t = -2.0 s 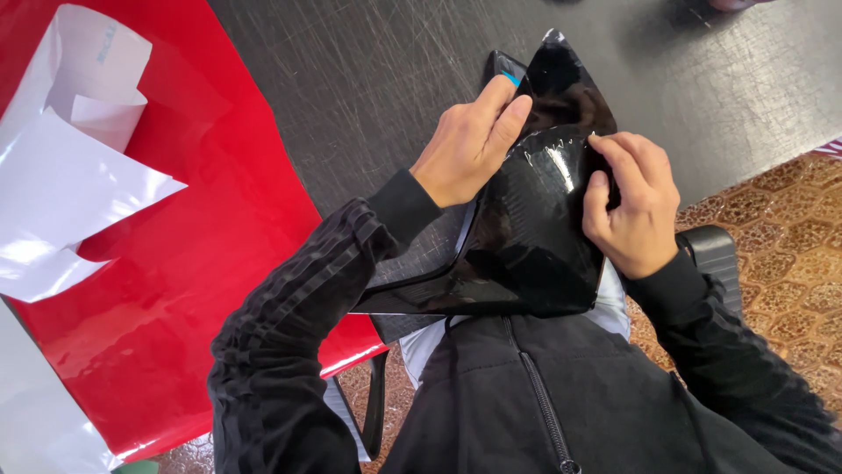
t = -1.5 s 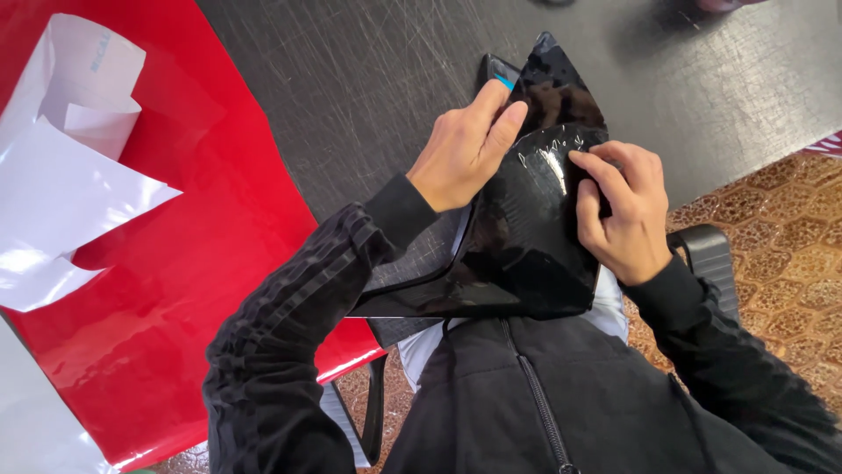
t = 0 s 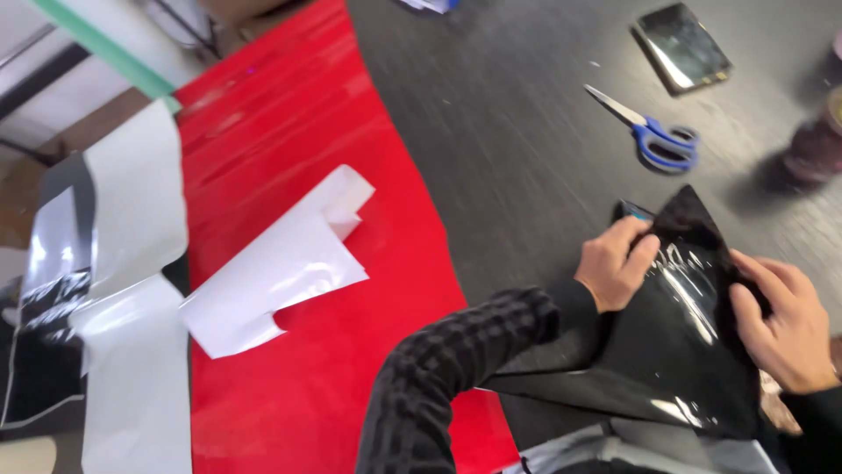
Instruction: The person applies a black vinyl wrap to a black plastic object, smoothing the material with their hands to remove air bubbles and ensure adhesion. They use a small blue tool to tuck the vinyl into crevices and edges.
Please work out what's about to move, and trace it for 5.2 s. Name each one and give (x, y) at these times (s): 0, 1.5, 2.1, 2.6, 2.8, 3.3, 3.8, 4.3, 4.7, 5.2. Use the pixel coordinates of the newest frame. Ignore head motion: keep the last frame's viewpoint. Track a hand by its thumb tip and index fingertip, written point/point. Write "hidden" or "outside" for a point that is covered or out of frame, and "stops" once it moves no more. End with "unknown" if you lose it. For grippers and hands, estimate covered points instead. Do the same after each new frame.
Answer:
black plastic panel with glossy black vinyl wrap: (664, 336) (682, 337) (681, 338) (669, 331) (668, 332) (664, 332) (662, 332) (656, 334) (656, 335) (659, 342)
left hand: (653, 241)/(651, 233) (667, 244)/(668, 238) (663, 236)/(651, 232) (650, 232)/(634, 241) (649, 231)/(634, 243) (650, 232)/(636, 242) (652, 232)/(637, 244) (654, 234)/(639, 242) (660, 237)/(633, 243) (682, 261)/(677, 268)
right hand: (740, 289)/(734, 257) (686, 300)/(686, 279) (699, 307)/(690, 281) (696, 298)/(681, 265) (711, 301)/(696, 278) (690, 291)/(684, 283) (679, 290)/(674, 280) (669, 284)/(668, 280) (665, 293)/(661, 286) (665, 305)/(671, 310)

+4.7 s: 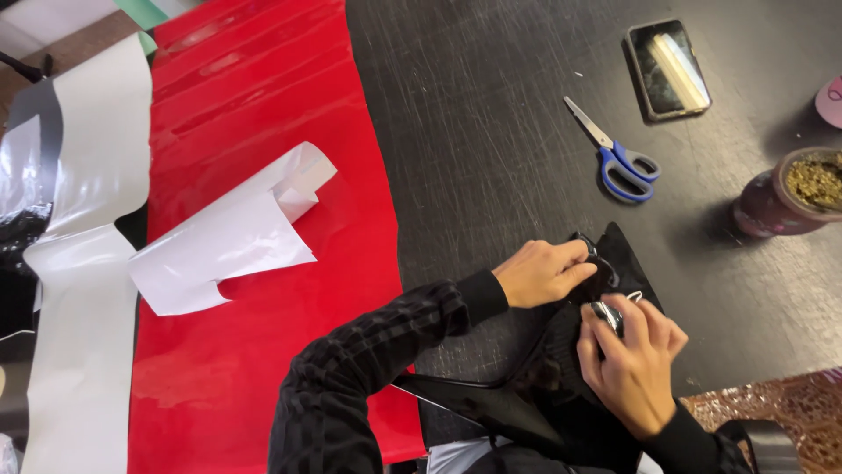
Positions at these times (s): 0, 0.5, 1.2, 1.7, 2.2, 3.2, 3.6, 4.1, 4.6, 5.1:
black plastic panel with glossy black vinyl wrap: (574, 362) (576, 369) (576, 359) (583, 346) (579, 346) stops
left hand: (591, 268)/(568, 271) (606, 295)/(602, 300) (601, 268)/(582, 265) (595, 246)/(571, 257) (593, 248)/(569, 257) (589, 250)/(569, 261) stops
right hand: (588, 323)/(585, 316) (590, 334)/(594, 340) (589, 335)/(585, 296) (595, 334)/(586, 308) (587, 327)/(579, 316) (561, 313)/(545, 297) (553, 328)/(542, 300) (577, 328)/(564, 303) (582, 321)/(571, 295) (576, 331)/(568, 301)

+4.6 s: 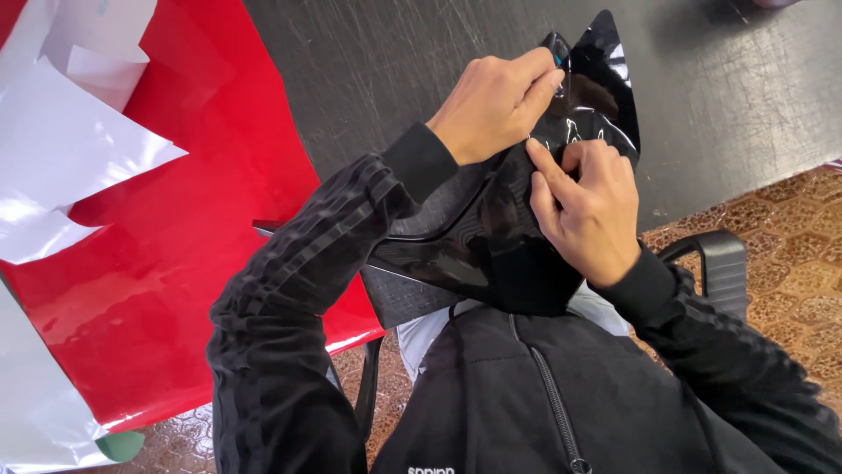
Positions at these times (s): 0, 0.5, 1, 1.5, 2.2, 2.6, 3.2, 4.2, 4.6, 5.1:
black plastic panel with glossy black vinyl wrap: (535, 204) (535, 208) (536, 208) (533, 208) (539, 205) (541, 205) (541, 206) (553, 204) (562, 208) (575, 205)
left hand: (555, 75)/(523, 97) (554, 75)/(525, 98) (555, 76)/(525, 98) (554, 77)/(526, 97) (558, 78)/(529, 98) (558, 77)/(526, 99) (557, 78)/(530, 100) (563, 82)/(543, 100) (577, 100)/(586, 89) (595, 157)/(594, 111)
right hand: (543, 171)/(529, 142) (536, 186)/(525, 152) (540, 208)/(535, 170) (560, 171)/(559, 140) (572, 177)/(573, 143) (564, 195)/(568, 160) (571, 176)/(575, 146) (618, 174)/(674, 107) (612, 171)/(643, 119) (623, 202)/(659, 119)

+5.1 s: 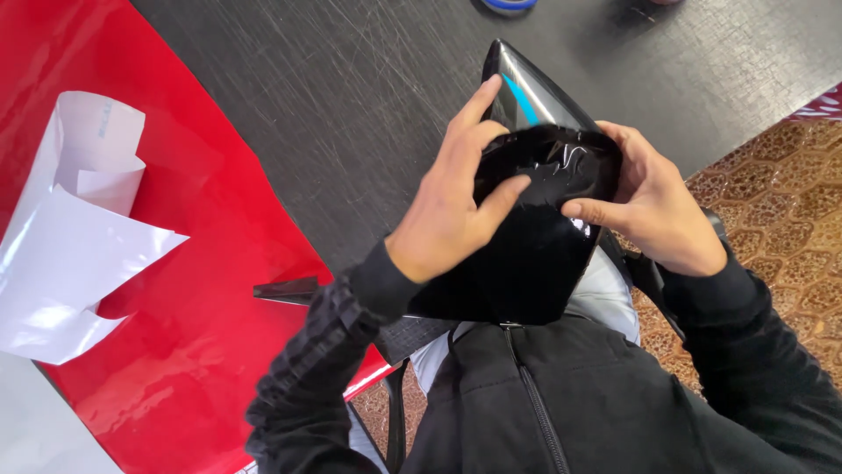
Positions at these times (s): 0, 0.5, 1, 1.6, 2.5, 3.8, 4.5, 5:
black plastic panel with glossy black vinyl wrap: (522, 221) (528, 215) (515, 217) (510, 215) (508, 217) (507, 217) (511, 205) (511, 209)
left hand: (521, 178)/(509, 139) (531, 180)/(497, 131) (530, 177)/(477, 95) (528, 174)/(452, 90) (501, 153)/(472, 117) (503, 170)/(473, 136) (569, 195)/(537, 158) (576, 194)/(562, 165)
right hand: (568, 209)/(585, 128) (588, 152)/(597, 140) (572, 145)/(576, 145) (576, 148)/(587, 142) (577, 141)/(587, 135) stops

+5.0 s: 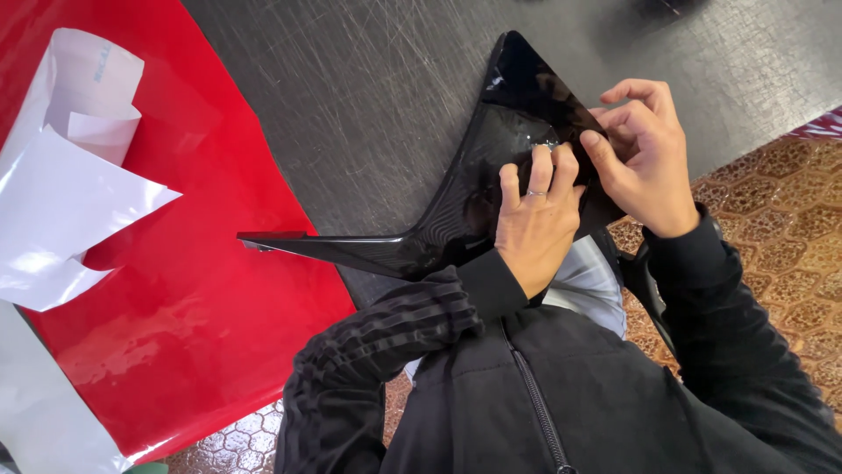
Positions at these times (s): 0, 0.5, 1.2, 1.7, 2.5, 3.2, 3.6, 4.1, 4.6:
left hand: (580, 186)/(569, 155) (555, 193)/(540, 151) (611, 219)/(609, 182) (544, 177)/(543, 143) (530, 168)/(533, 147) (555, 169)/(554, 140) (569, 172)/(568, 144) (574, 183)/(573, 150) (573, 186)/(574, 152)

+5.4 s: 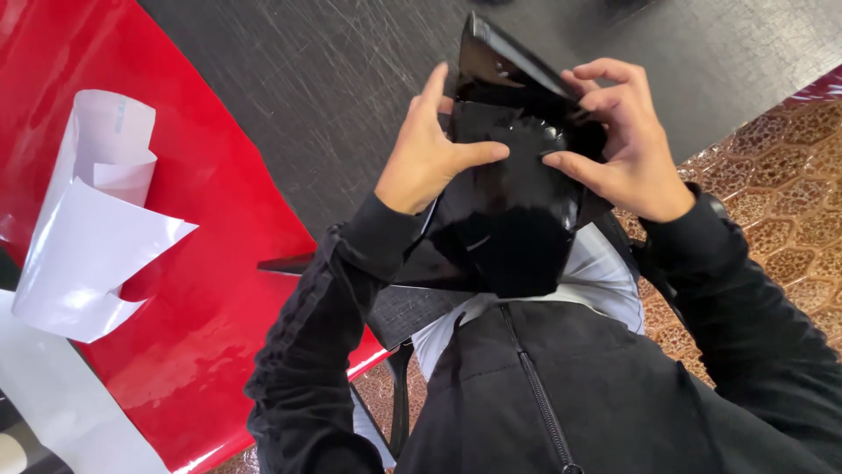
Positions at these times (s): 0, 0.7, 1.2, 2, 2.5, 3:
black plastic panel with glossy black vinyl wrap: (507, 195) (476, 247) (481, 260) (452, 209) (482, 129) (485, 148)
left hand: (508, 152)/(452, 67) (449, 212)/(398, 148) (433, 234)/(390, 166) (351, 170)/(310, 111) unknown
right hand: (551, 159)/(579, 115) (517, 183)/(527, 145) (564, 174)/(516, 135) (538, 140)/(552, 153) (572, 179)/(565, 139) (517, 264)/(526, 216)

